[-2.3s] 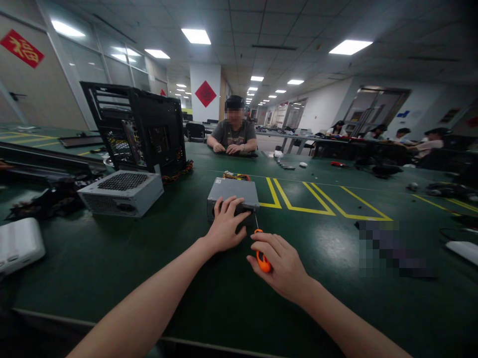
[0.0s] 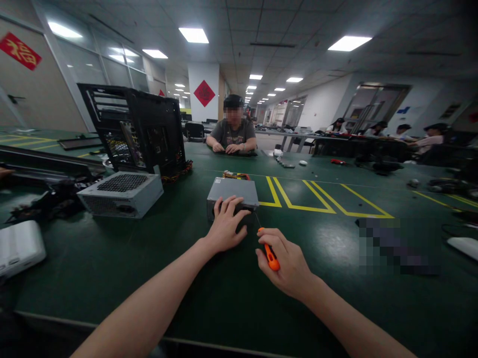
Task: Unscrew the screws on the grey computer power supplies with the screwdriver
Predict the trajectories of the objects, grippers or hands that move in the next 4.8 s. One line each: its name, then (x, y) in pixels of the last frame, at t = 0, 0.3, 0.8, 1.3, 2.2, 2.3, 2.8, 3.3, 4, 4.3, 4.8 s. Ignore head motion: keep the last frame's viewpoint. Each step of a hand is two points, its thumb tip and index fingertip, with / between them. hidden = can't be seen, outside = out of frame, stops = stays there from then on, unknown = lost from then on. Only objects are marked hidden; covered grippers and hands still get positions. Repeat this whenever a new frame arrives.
right hand: (260, 252)/(258, 244) (254, 256)/(256, 251) (255, 255)/(256, 251) (257, 254)/(258, 247) (254, 258)/(256, 255) (255, 256)/(256, 249) (252, 258)/(255, 258) (256, 257)/(258, 248) (261, 251)/(256, 249) (258, 252)/(257, 244) (259, 256)/(255, 255)

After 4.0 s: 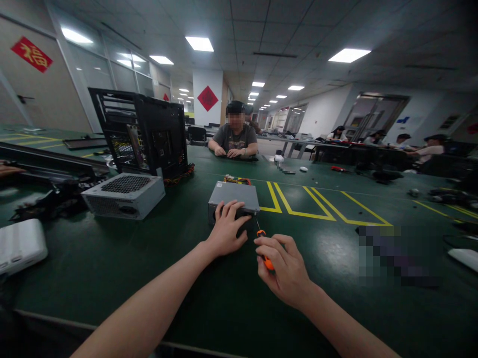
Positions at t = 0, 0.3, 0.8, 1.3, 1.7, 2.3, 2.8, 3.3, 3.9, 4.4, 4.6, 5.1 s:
right hand: (262, 256)/(257, 253) (258, 256)/(257, 248) (259, 261)/(255, 260) (257, 263)/(257, 261) (260, 264)/(259, 262) (255, 268)/(254, 263) (263, 259)/(262, 250) (259, 256)/(261, 247) (260, 259)/(259, 249) (260, 258)/(262, 247) (262, 260)/(259, 254) (263, 257)/(262, 246)

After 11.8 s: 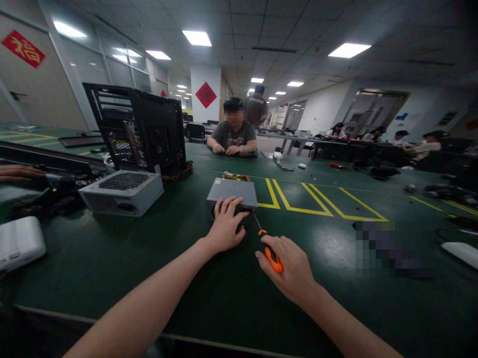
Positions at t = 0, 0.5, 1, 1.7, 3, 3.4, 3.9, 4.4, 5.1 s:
right hand: (260, 252)/(261, 244) (258, 257)/(257, 245) (267, 248)/(265, 241) (271, 247)/(265, 243) (270, 249)/(263, 248) (269, 250)/(261, 248) (267, 253)/(261, 247) (268, 253)/(260, 252) (260, 257)/(250, 258)

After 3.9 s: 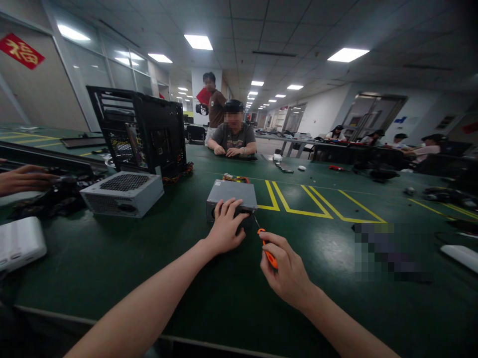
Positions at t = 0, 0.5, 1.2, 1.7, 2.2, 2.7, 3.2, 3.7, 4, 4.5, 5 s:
right hand: (266, 255)/(260, 249) (267, 254)/(260, 254) (260, 259)/(250, 259) (261, 258)/(251, 259) (261, 256)/(254, 255) (259, 255)/(253, 255) (261, 256)/(253, 257) (261, 258)/(253, 257) (256, 257)/(253, 257) (259, 257)/(251, 256) (262, 258)/(251, 254)

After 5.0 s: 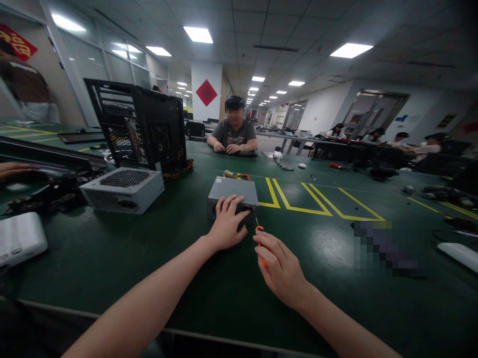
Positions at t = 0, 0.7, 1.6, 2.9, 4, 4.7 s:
left hand: (244, 226)/(251, 213) (241, 222)/(245, 214) (240, 212)/(242, 200) (239, 221)/(248, 213) stops

